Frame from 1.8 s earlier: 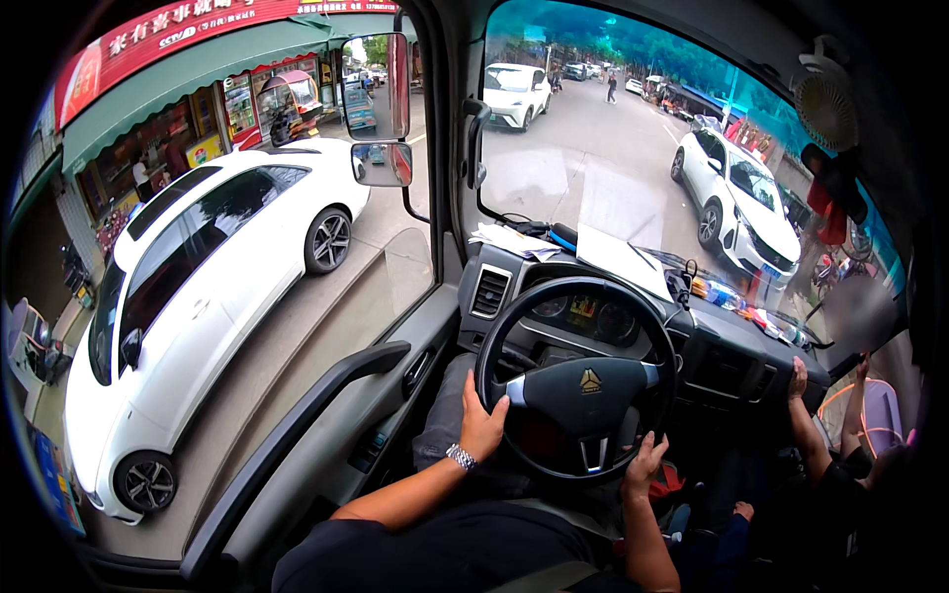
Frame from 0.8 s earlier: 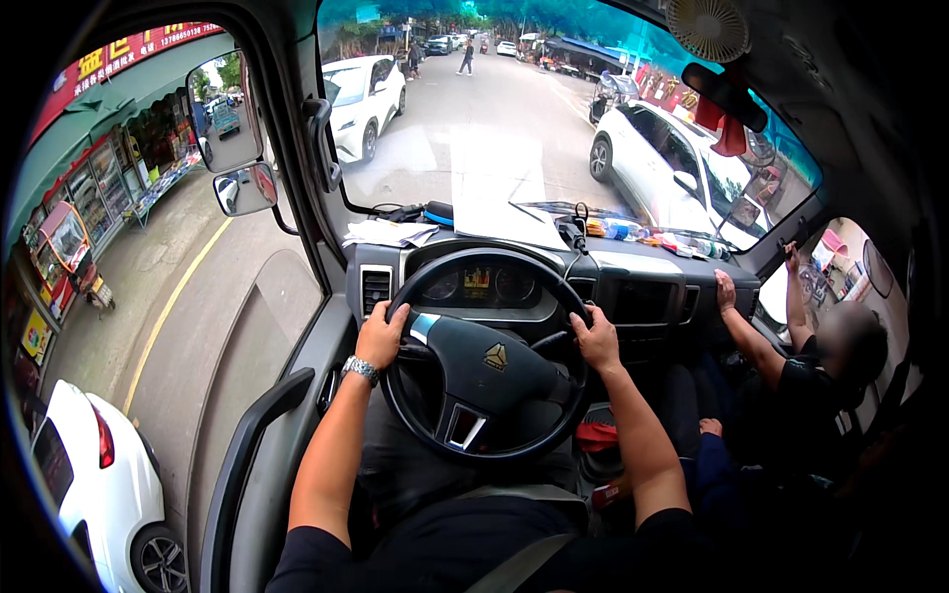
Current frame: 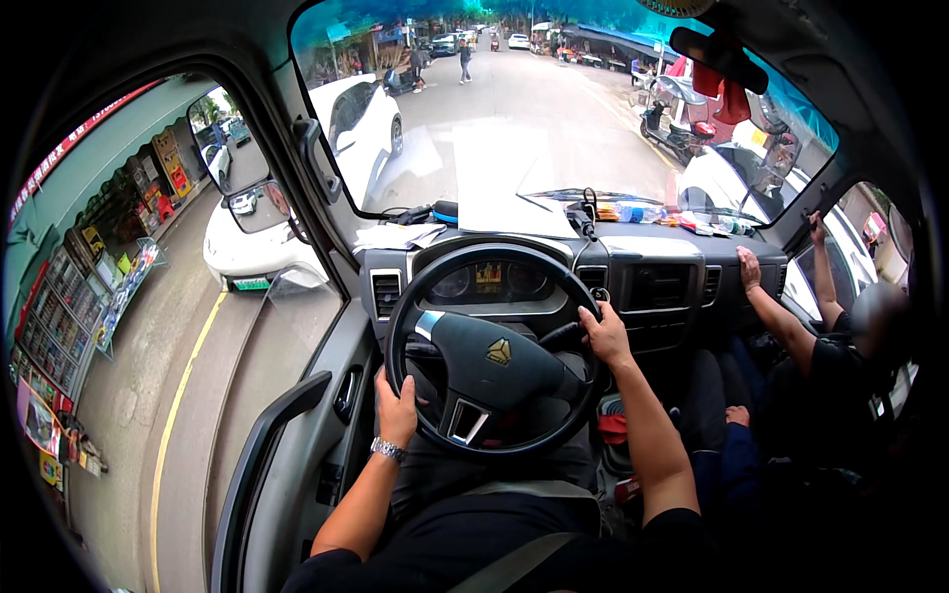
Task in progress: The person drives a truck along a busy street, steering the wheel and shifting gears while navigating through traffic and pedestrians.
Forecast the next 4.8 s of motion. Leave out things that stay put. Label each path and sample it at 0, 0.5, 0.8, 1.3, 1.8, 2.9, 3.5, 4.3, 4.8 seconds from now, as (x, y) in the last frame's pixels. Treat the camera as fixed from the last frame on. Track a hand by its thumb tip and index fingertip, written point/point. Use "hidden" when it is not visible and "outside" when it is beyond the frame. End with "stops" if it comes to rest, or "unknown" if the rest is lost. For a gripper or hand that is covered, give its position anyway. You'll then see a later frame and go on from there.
black steering wheel: (495, 348) (496, 339) (498, 337) (497, 333) (498, 325) (500, 309) (501, 308) (490, 300) (493, 296)
left hand: (409, 376)/(391, 363) (404, 308)/(398, 306) (415, 287)/(408, 291) (409, 292)/(406, 294) (396, 305)/(396, 304) (409, 282)/(405, 282) (416, 274)/(411, 266) (412, 253)/(413, 253) (414, 252)/(412, 260)
right hand: (581, 308)/(587, 309) (589, 372)/(594, 367) (582, 391)/(588, 385) (584, 382)/(588, 377) (580, 377)/(572, 380) (586, 358)/(584, 357) (594, 351)/(590, 350) (577, 245)/(591, 229) (578, 245)/(593, 234)

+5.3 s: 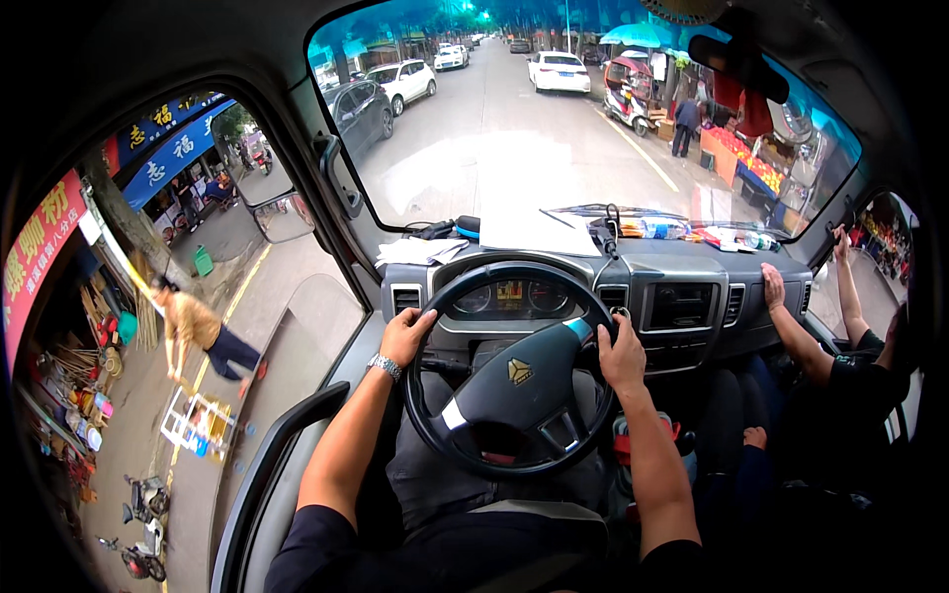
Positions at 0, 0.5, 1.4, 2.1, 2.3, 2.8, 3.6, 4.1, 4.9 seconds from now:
black steering wheel: (513, 368) (510, 367) (508, 365) (502, 365) (505, 363) (497, 366) (486, 371) (495, 362) (497, 363)
left hand: (432, 312)/(429, 321) (427, 311)/(422, 317) (427, 307)/(420, 313) (420, 310)/(410, 311) (426, 323)/(412, 312) (415, 336)/(398, 317) (391, 377)/(377, 362) (391, 361)/(381, 353) (401, 351)/(391, 342)
right hand: (602, 327)/(616, 315) (600, 325)/(614, 314) (602, 322)/(613, 312) (600, 323)/(612, 312) (608, 325)/(621, 315) (603, 329)/(618, 321) (603, 360)/(604, 350) (611, 386)/(616, 376) (613, 375)/(612, 369)

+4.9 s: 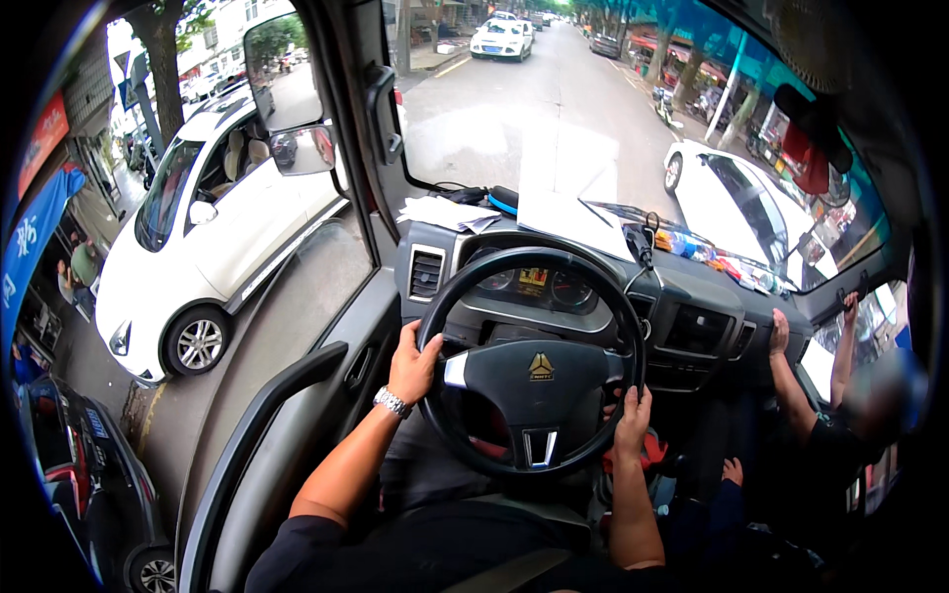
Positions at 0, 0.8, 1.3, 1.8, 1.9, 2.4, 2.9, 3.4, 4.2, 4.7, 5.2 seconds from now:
black steering wheel: (532, 360) (524, 357) (524, 344) (520, 350) (523, 354) (509, 348) (498, 329) (512, 322) (501, 308) (511, 287) (516, 283)
left hand: (438, 336)/(425, 324) (477, 279)/(462, 269) (467, 277)/(454, 269) (465, 279)/(456, 272) (467, 280)/(458, 273) (490, 256)/(471, 251) (494, 233)/(469, 231) (511, 228)/(489, 220) (532, 233)/(506, 216) (579, 237)/(565, 209) (573, 241)/(563, 217)
right hand: (635, 387)/(631, 380) (607, 421)/(607, 409) (613, 390)/(625, 382) (607, 403)/(624, 394) (610, 408)/(623, 397) (614, 360)/(619, 358) (603, 358)/(615, 357) (612, 355)/(608, 363) (570, 373)/(567, 376) (536, 376)/(531, 377) (534, 362)/(533, 361)

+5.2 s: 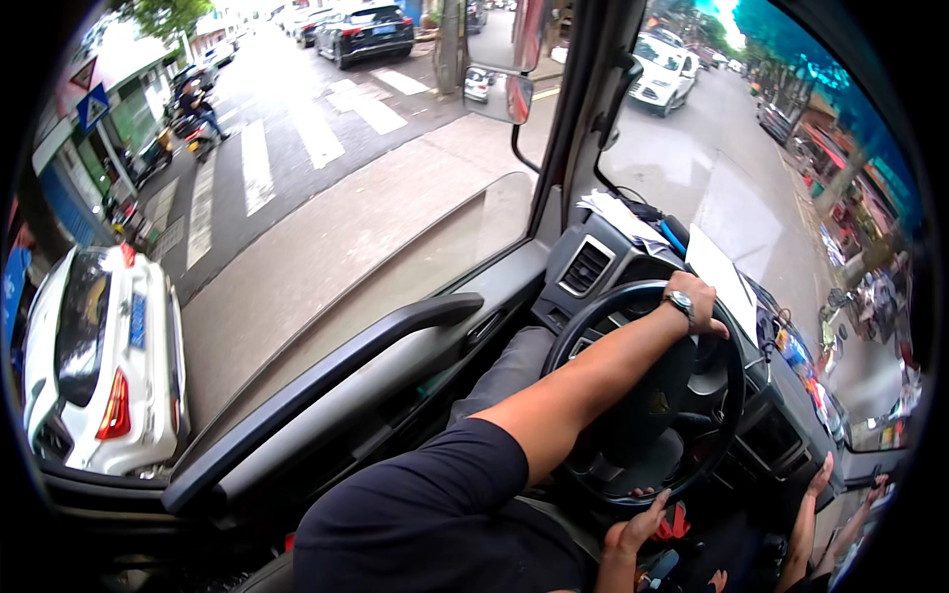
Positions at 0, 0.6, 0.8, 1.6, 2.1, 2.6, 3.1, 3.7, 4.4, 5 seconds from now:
black steering wheel: (644, 394) (626, 340) (630, 314) (660, 301) stops
left hand: (726, 339)/(701, 301) (704, 294)/(685, 266) (702, 277)/(688, 251) (702, 249)/(691, 236) (628, 232)/(619, 226) (600, 247)/(592, 240) (595, 267)/(583, 253) (594, 253)/(589, 243) stops
right hand: (670, 492)/(660, 486) (641, 435)/(635, 434) (641, 404)/(636, 404) (671, 381)/(667, 383) (666, 398)/(673, 400) (678, 389)/(674, 389) (702, 384)/(695, 382) (710, 374)/(700, 373) (711, 373)/(699, 372) (697, 387)/(687, 385)

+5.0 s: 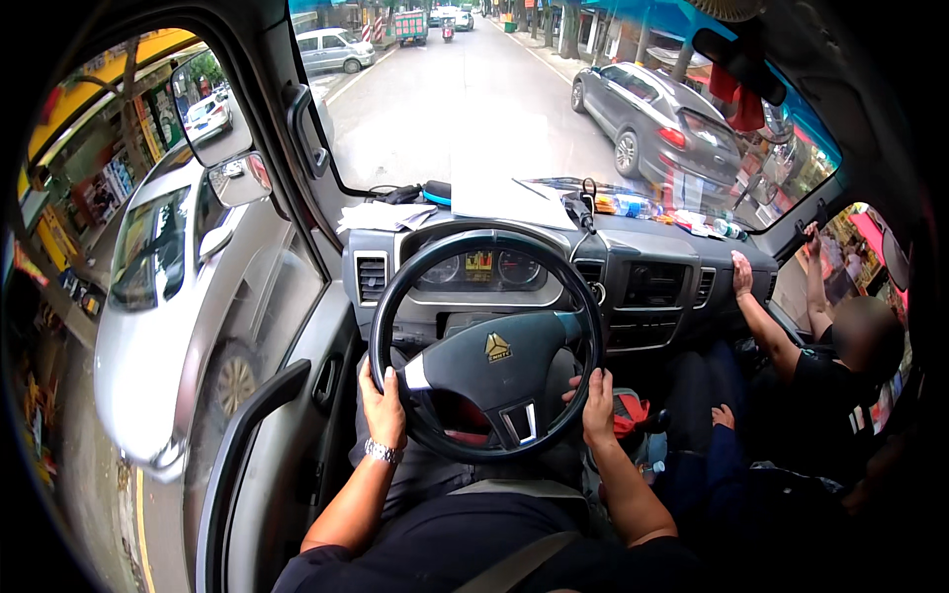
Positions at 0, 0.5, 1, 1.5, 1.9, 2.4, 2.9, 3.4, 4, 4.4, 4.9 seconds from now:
left hand: (390, 370)/(373, 357) (380, 300)/(373, 297) (424, 250)/(410, 258) (484, 229)/(457, 241) (490, 233)/(481, 229) (489, 231)/(465, 229) (467, 236)/(446, 234) (394, 293)/(376, 300) (405, 409)/(391, 414) (385, 371)/(375, 360) (397, 301)/(394, 303)
right hand: (599, 370)/(586, 369) (596, 348)/(596, 336) (579, 303)/(574, 302) (590, 367)/(585, 365) (579, 387)/(578, 384) (572, 386)/(571, 383) (572, 387)/(572, 377) (576, 404)/(580, 391) (576, 394)/(572, 387) (583, 384)/(576, 384) (592, 347)/(585, 355)

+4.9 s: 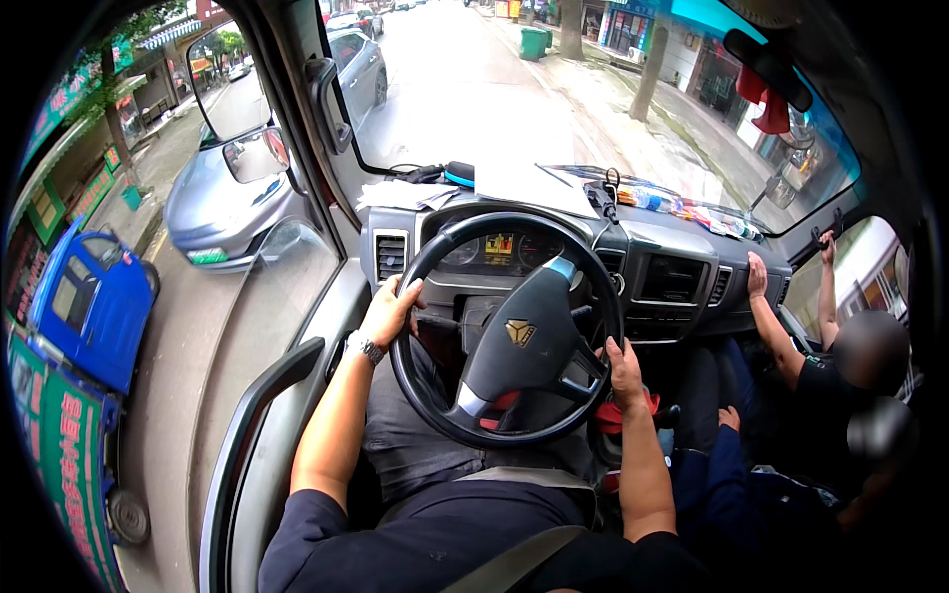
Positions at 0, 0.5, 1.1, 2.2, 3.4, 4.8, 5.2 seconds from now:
black steering wheel: (507, 329) (507, 327) (509, 328) (499, 312) (504, 306) (498, 299) (485, 296)
left hand: (420, 281)/(416, 283) (410, 311)/(404, 309) (421, 347)/(404, 333) (414, 266)/(407, 266) (466, 219)/(441, 219) (427, 250)/(415, 250) (410, 252)/(403, 256)
right hand: (611, 339)/(603, 346) (618, 356)/(613, 343) (626, 354)/(616, 346) (598, 256)/(607, 252) (606, 315)/(609, 317) (601, 270)/(606, 271) (586, 257)/(599, 256)

